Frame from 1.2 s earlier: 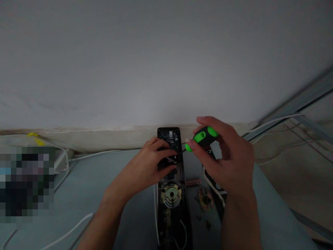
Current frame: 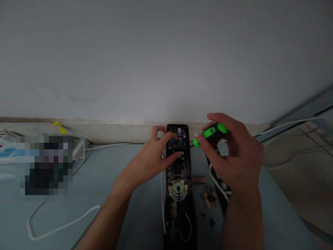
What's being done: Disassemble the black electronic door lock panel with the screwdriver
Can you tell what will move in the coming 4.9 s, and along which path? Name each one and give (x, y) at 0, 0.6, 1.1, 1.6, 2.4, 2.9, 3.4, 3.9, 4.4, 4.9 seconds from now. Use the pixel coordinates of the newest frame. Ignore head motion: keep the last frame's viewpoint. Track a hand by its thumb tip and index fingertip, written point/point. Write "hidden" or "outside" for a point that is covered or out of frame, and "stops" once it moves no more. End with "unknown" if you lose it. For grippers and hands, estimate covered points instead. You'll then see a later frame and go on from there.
left hand: (179, 153)/(178, 139) (181, 158)/(185, 147) (183, 160)/(189, 148) (183, 160)/(187, 148) (180, 161)/(187, 148) (180, 160)/(186, 147) (181, 159)/(188, 148) (180, 157)/(185, 143) stops
right hand: (201, 137)/(205, 118) (197, 136)/(209, 130) (200, 138)/(207, 124) (197, 136)/(209, 122) (202, 136)/(210, 120) (198, 137)/(205, 122) (197, 137)/(204, 121) (199, 134)/(206, 125) (198, 134)/(204, 123) (200, 137)/(204, 130)

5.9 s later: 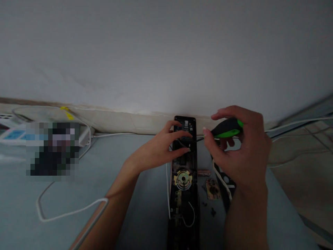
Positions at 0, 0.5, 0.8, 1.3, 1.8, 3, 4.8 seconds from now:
green and black screwdriver: (220, 131) (223, 130) (223, 129) (225, 130) (225, 130) (227, 129) (281, 167)
left hand: (188, 150)/(193, 138) (188, 150)/(194, 138) (188, 150)/(192, 138) (188, 150)/(193, 137) (188, 150)/(193, 138) (187, 148)/(192, 137) (213, 175)/(210, 179)
right hand: (210, 130)/(215, 115) (211, 128)/(220, 113) (211, 132)/(220, 112) (212, 129)/(223, 112) (214, 129)/(220, 113) (214, 127)/(224, 115) (276, 173)/(270, 152)

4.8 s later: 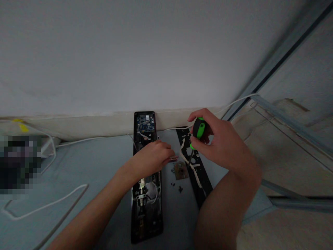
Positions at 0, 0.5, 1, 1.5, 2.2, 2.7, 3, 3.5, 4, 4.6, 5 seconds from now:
green and black screwdriver: (197, 133) (154, 124) (130, 122) (130, 122) (126, 125) (120, 127) (123, 128) (128, 126) stops
left hand: (172, 158)/(171, 162) (133, 141)/(139, 140) (129, 144)/(138, 141) (131, 145)/(142, 142) (131, 144)/(136, 140) (133, 148)/(138, 142) (133, 148)/(139, 141) (131, 149)/(139, 142) (128, 146)/(137, 139) stops
right hand: (196, 139)/(188, 124) (153, 130)/(149, 107) (130, 128)/(121, 109) (130, 128)/(122, 111) (123, 130)/(114, 115) (117, 133)/(108, 119) (123, 134)/(111, 123) (133, 132)/(110, 113) (128, 127)/(113, 113) (130, 131)/(113, 113) (129, 131)/(113, 113)

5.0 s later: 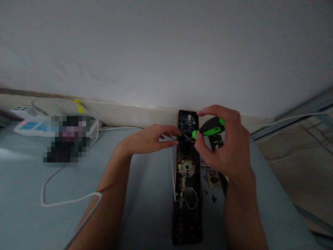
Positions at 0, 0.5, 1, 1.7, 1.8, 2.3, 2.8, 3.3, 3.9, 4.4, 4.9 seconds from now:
green and black screwdriver: (207, 129) (207, 129) (208, 130) (207, 129) (208, 129) (209, 129) (208, 129) (219, 128) (235, 126) (245, 131) (261, 164)
left hand: (177, 144)/(183, 137) (176, 141)/(179, 136) (175, 140)/(179, 137) (175, 139)/(176, 139) (175, 139)/(177, 139) (175, 139)/(176, 140) (175, 138)/(177, 138) (177, 143)/(181, 137) (182, 145)/(183, 144) (181, 147)/(184, 148) (212, 164)/(212, 169)
right hand: (198, 132)/(200, 114) (196, 130)/(201, 117) (200, 129)/(202, 116) (195, 130)/(201, 113) (196, 129)/(200, 114) (201, 131)/(202, 110) (200, 132)/(202, 109) (210, 129)/(217, 105) (221, 124)/(243, 102) (228, 131)/(245, 105) (248, 159)/(233, 140)

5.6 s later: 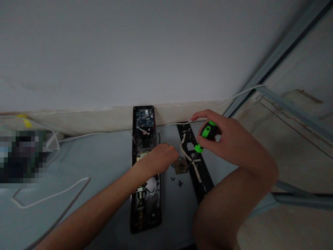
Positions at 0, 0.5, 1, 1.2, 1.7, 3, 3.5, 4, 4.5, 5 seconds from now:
green and black screwdriver: (204, 138) (199, 138) (189, 138) (178, 131) (172, 163) (171, 178) stops
small black plastic cover: (144, 140) (144, 140) hidden hidden hidden hidden (144, 142) (141, 146) (156, 160) (193, 181)
left hand: (169, 157)/(172, 160) (172, 155)/(173, 160) (170, 156)/(173, 158) (155, 156)/(159, 155) (145, 161)/(149, 160) (144, 152)/(148, 153) (131, 141)/(136, 139) (126, 142)/(131, 141) (138, 153)/(145, 151) (182, 176)/(184, 176)
right hand: (200, 138)/(190, 123) (195, 139)/(184, 124) (183, 138)/(175, 127) (172, 131)/(171, 129) (169, 166)/(168, 163) (165, 153)/(165, 152) (147, 141)/(147, 140) (148, 144)/(148, 145) (155, 160)/(161, 161) (199, 180)/(199, 179)

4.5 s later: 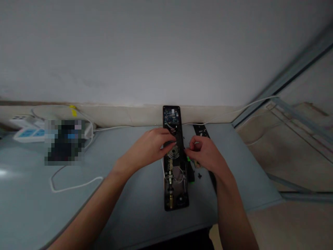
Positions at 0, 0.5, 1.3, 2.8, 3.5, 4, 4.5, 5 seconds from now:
small black plastic cover: (187, 151) (214, 173) (208, 179) (201, 175) stops
left hand: (174, 144)/(177, 143) (206, 167)/(207, 167) (202, 167)/(202, 167) (163, 126)/(169, 122) (163, 128)/(168, 128) stops
right hand: (186, 151)/(192, 152) (219, 172)/(219, 171) (214, 175)/(211, 171) (177, 132)/(174, 131) (177, 133)/(172, 133) stops

